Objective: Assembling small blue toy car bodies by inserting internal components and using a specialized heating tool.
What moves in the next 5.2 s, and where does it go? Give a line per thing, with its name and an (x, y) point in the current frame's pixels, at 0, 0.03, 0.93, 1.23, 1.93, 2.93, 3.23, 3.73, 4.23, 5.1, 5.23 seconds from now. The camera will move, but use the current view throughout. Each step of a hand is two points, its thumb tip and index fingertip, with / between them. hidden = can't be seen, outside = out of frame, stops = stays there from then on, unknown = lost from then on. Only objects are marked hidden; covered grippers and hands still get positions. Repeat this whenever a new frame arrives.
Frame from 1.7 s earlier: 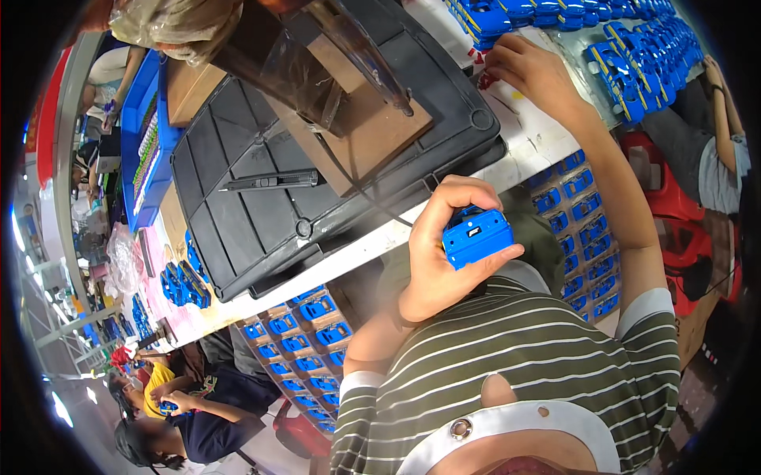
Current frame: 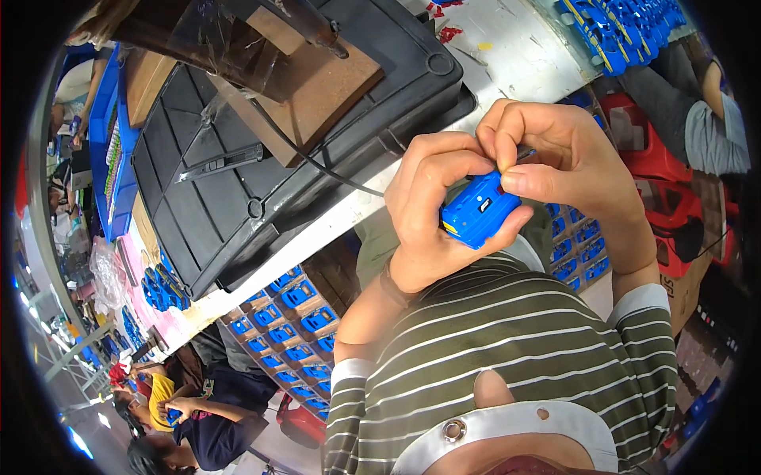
blue toy car body: (479, 210) (479, 212) (474, 232) (450, 215) (457, 150) (443, 121) (450, 116) (455, 119) (455, 115) (454, 105) (455, 104)
small red plastic insert: (522, 156) (522, 157) (493, 208) hidden hidden hidden hidden hidden hidden hidden hidden
left hand: (525, 206)/(485, 158) (525, 206)/(485, 159) (531, 242)/(484, 184) (504, 216)/(466, 173) (322, 124)/(372, 88) (279, 117)/(342, 81) (285, 114)/(345, 79) (296, 117)/(360, 90) (299, 115)/(365, 88) stops
right hand: (512, 186)/(513, 176) (511, 187)/(513, 177) (500, 201)/(514, 181) (500, 239)/(497, 157) (483, 240)/(506, 99) (484, 197)/(509, 21) (490, 202)/outside (483, 244)/(538, 21) (490, 280)/(540, 25) (498, 282)/(558, 5) (497, 291)/(555, 5)

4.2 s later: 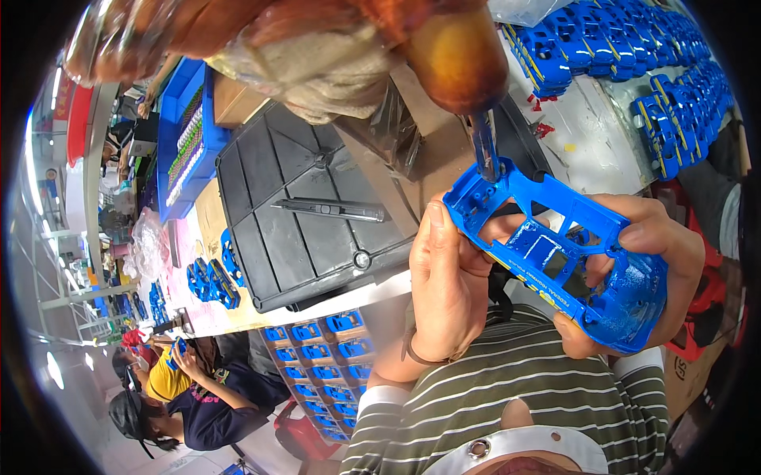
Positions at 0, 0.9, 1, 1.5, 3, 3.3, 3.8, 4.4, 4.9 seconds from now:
blue toy car body: (554, 252) (557, 248) (558, 249) (560, 244) (445, 374) (201, 337) hidden hidden hidden
blue toy car body: (658, 139) (658, 139) (658, 139) (658, 139) (658, 139) (658, 139) (658, 139) (650, 136) (605, 258)
left hand: (432, 204)/(484, 192) (433, 205)/(487, 190) (431, 204)/(485, 189) (435, 200)/(488, 191) (375, 358)/(414, 327) (211, 346)/(200, 345) (224, 293)/(208, 294) (541, 314)/(542, 305) (627, 328)/(645, 208)
right hand: (545, 358)/(625, 232) (552, 361)/(639, 223) (550, 366)/(638, 221) (553, 346)/(636, 218) (505, 396)/(496, 402) (530, 372)/(537, 328) (664, 217)/(680, 204) (654, 182)/(667, 175) (619, 283)/(627, 259)

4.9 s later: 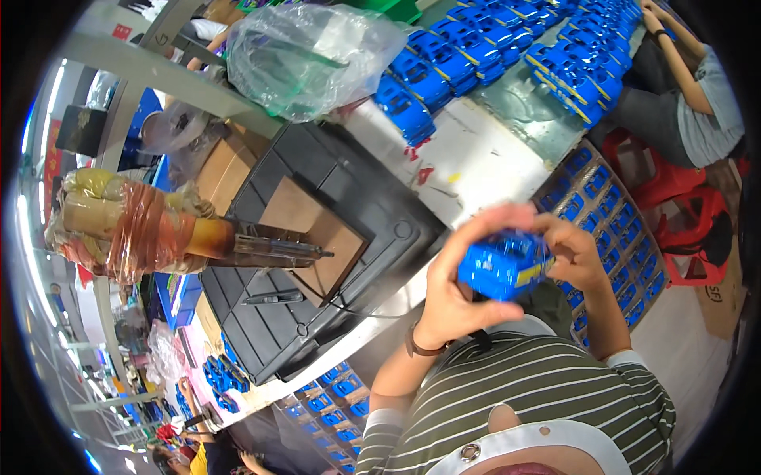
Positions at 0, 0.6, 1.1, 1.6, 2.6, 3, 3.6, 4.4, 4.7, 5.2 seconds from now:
blue toy car body: (505, 264) (450, 312) (465, 299) (496, 287) (471, 293) (491, 302) (502, 309) (488, 312) (484, 308) (469, 291)
small red plastic insert: hidden (424, 174) (467, 171) (500, 228) (606, 111) (514, 290) (507, 299) hidden hidden hidden
left hand: (523, 327)/(505, 205) (485, 331)/(456, 287) (502, 307)/(466, 272) (516, 290)/(482, 226) (501, 294)/(473, 262) (523, 299)/(489, 274) (532, 301)/(503, 281) (524, 310)/(498, 288) (513, 308)/(488, 285) (420, 271)/(437, 252)
right hand: (544, 276)/(542, 251) (439, 171)/(434, 163) (472, 161)/(469, 165) (501, 228)/(493, 227) (617, 116)/(609, 115) (520, 286)/(511, 282) (510, 297)/(522, 281) (505, 291)/(507, 280) (512, 300)/(501, 272) (485, 320)/(493, 281)

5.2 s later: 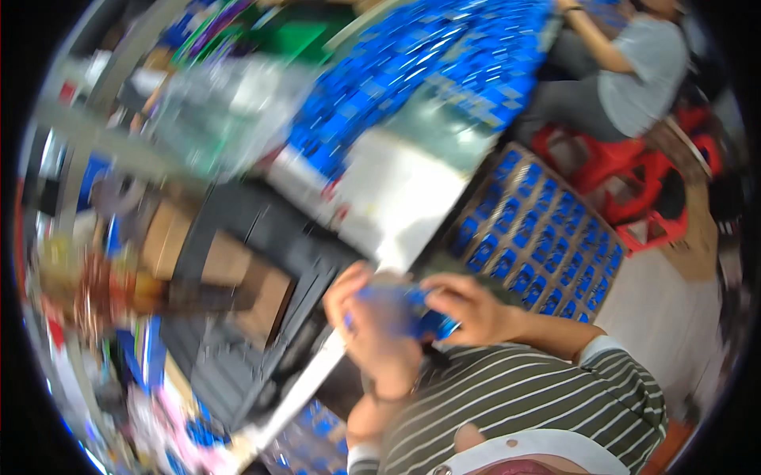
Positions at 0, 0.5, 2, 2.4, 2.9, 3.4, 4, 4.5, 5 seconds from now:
blue toy car body: (404, 312) (404, 330) (311, 333) (308, 336) (311, 338) (310, 336) stops
left hand: (345, 300)/(362, 280) (320, 305)/(364, 272) (241, 323)/(278, 285) (240, 326)/(279, 286) (241, 329)/(278, 290) (238, 327)/(278, 288) (230, 333)/(263, 292) (232, 330)/(267, 289) (235, 326)/(281, 283)
right hand: (431, 337)/(425, 298) (427, 379)/(427, 321) (340, 392)/(318, 316) (346, 402)/(310, 323) (339, 404)/(315, 336) (334, 401)/(310, 330) (336, 396)/(303, 324) (329, 397)/(296, 328) (317, 402)/(296, 331)

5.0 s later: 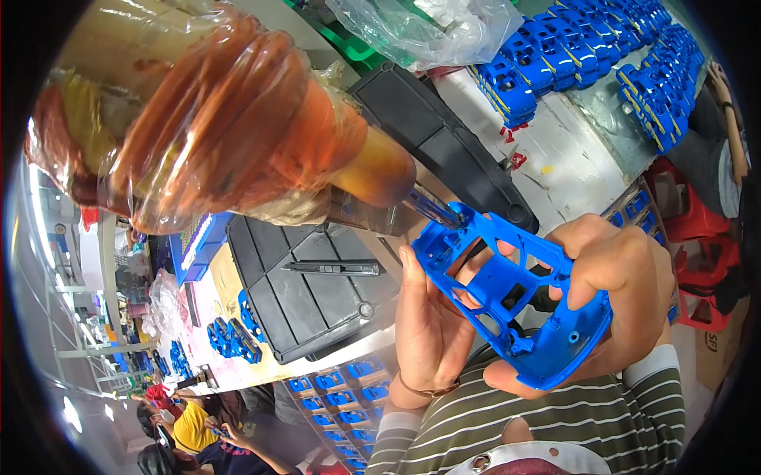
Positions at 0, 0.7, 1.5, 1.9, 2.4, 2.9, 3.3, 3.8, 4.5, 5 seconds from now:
blue toy car body: (514, 293) (522, 289) (526, 273) (515, 276) (518, 288) (518, 291) (514, 286) (551, 376) hidden hidden
left hand: (391, 253)/(467, 217) (452, 304)/(497, 234) (442, 252)/(494, 228) (401, 251)/(461, 216) (391, 260)/(460, 220) (391, 260)/(458, 221) (396, 254)/(459, 219) (493, 308)/(539, 325) (223, 368)/(225, 368) (236, 415)/(226, 407)
right hand: (493, 373)/(562, 291) (526, 346)/(555, 285) (518, 331)/(569, 272) (512, 356)/(569, 264) (521, 360)/(574, 283) (526, 370)/(581, 284) (516, 359)/(564, 282) (568, 420)/(593, 389) (614, 277)/(627, 254) (647, 123)/(655, 112)

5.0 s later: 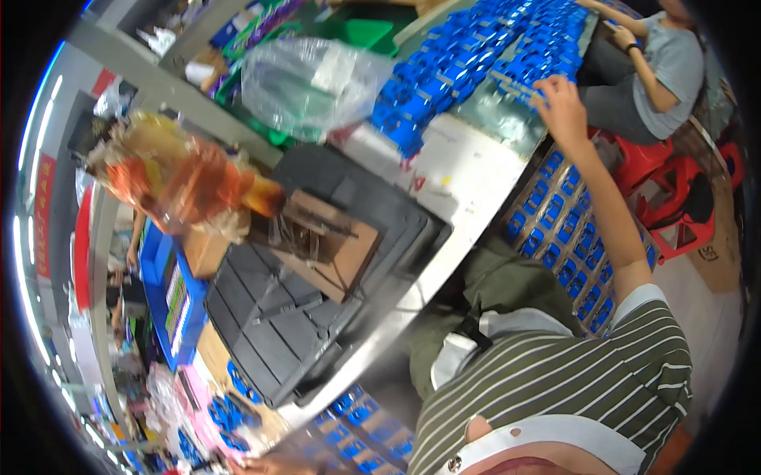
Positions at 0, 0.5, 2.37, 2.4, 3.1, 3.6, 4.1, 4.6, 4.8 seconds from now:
blue toy car body: (523, 85) (528, 86) (467, 272) (467, 271) (469, 274) (489, 267) (459, 265) (433, 277) (422, 264)
small red plastic insert: hidden hidden (476, 222) (475, 219) (487, 237) (495, 250) hidden hidden hidden
left hand: (242, 463)/(232, 461) (502, 293)/(489, 254) (502, 275)/(464, 245) (502, 275)/(465, 245) (493, 267)/(456, 249) (523, 274)/(480, 242) (488, 266)/(462, 239) (366, 264)/(397, 244) (354, 266)/(388, 232)
right hand: (535, 101)/(538, 88) (548, 97)/(549, 81) (482, 211)/(479, 212) (483, 214)/(480, 214) (473, 261)/(474, 257) (504, 249)/(491, 241) (495, 310)/(493, 242) (466, 310)/(453, 277) (455, 306)/(447, 237)

